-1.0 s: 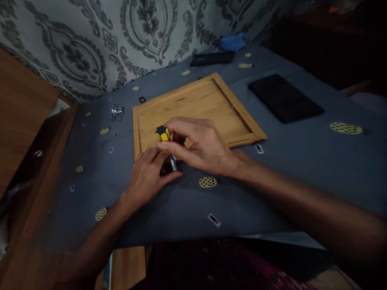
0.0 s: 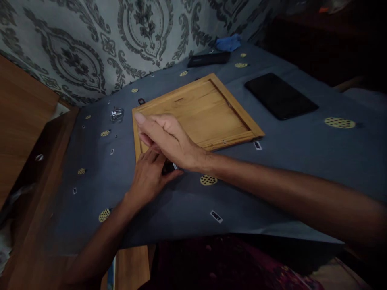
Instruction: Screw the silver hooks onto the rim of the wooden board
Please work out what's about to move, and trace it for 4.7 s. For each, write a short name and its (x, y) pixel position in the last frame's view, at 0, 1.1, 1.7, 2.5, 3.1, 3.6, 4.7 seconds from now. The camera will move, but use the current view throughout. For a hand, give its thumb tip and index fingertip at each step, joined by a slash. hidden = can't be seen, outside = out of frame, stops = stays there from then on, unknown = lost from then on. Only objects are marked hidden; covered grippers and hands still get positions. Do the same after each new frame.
yellow and black screwdriver: hidden (232, 127) (211, 144) (218, 156) (222, 138) (226, 134) (221, 132)
left hand: (181, 169)/(172, 154) (182, 171)/(169, 154) (137, 142)/(140, 147) (183, 178)/(168, 157) (182, 173)/(168, 160) (180, 172)/(169, 160) (114, 131)/(110, 129)
right hand: (132, 114)/(154, 146) (226, 100)/(227, 135) (211, 117)/(203, 145) (214, 131)/(205, 153) (219, 113)/(210, 136) (228, 108)/(216, 131) (207, 118)/(208, 123)

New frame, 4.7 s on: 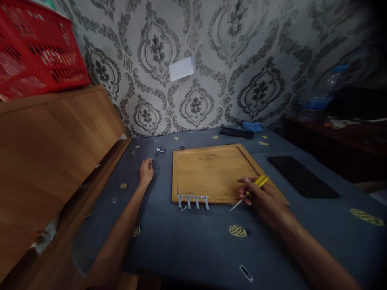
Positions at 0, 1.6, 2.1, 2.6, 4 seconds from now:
yellow and black screwdriver: (251, 192) (220, 174) stops
silver hook: hidden hidden hidden (156, 156) (206, 189)
right hand: (241, 178)/(239, 181) (223, 180)/(222, 177) (224, 180)/(222, 179) (224, 180)/(221, 180) (215, 194)/(204, 185)

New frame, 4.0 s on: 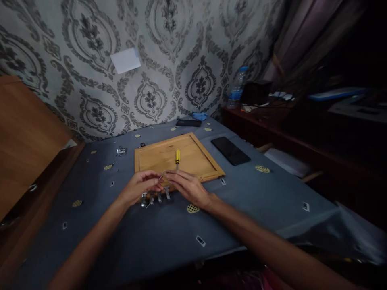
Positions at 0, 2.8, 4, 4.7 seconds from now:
silver hook: (163, 180) (178, 176) (182, 171) (187, 170)
right hand: (171, 182)/(161, 177) (182, 179)/(179, 183) (184, 175)/(185, 182) (190, 174)/(191, 185)

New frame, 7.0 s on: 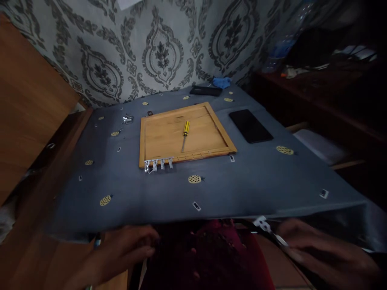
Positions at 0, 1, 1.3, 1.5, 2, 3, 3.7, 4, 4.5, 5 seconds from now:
left hand: (153, 241)/(156, 242) (185, 169)/(177, 158) (183, 167)/(178, 159) (183, 168)/(178, 158) (183, 169)/(178, 157) (184, 170)/(176, 157) (185, 167)/(177, 157) stops

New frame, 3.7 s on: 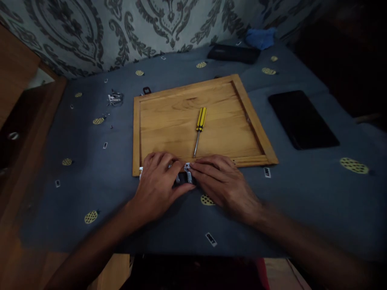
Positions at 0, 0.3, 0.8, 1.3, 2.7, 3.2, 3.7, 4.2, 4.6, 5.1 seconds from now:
left hand: (196, 185)/(185, 166) (198, 184)/(186, 166) (198, 186)/(186, 166) (198, 184)/(186, 167) (116, 220)/(114, 208) (111, 223)/(112, 211) (111, 220)/(116, 212) (115, 216)/(121, 209) (116, 215)/(123, 209) (118, 215)/(125, 210)
right hand: (196, 178)/(187, 173) (200, 177)/(191, 172) (198, 177)/(188, 173) (197, 179)/(187, 176) (203, 174)/(186, 178) (204, 173)/(183, 176) (205, 174)/(183, 176) (206, 173)/(183, 175) (207, 174)/(183, 176) (207, 176)/(183, 178)

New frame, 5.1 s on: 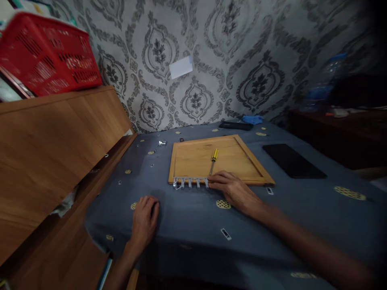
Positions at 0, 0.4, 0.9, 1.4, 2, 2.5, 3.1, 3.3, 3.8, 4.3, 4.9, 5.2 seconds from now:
left hand: (157, 203)/(160, 204) (156, 203)/(159, 204) (156, 201)/(160, 205) (157, 171)/(158, 171) (160, 157)/(157, 155) (158, 156)/(158, 157) (195, 163)/(192, 167) (204, 170)/(202, 173) (205, 176)/(207, 179) (206, 178)/(208, 181) (203, 176)/(207, 178) (204, 177)/(204, 178)
right hand: (222, 189)/(204, 189) (223, 189)/(204, 189) (224, 189)/(205, 189) (223, 189)/(206, 190) (221, 187)/(207, 189) (218, 186)/(208, 187) (217, 184)/(210, 187) (216, 185)/(210, 187) (214, 188)/(209, 187) stops

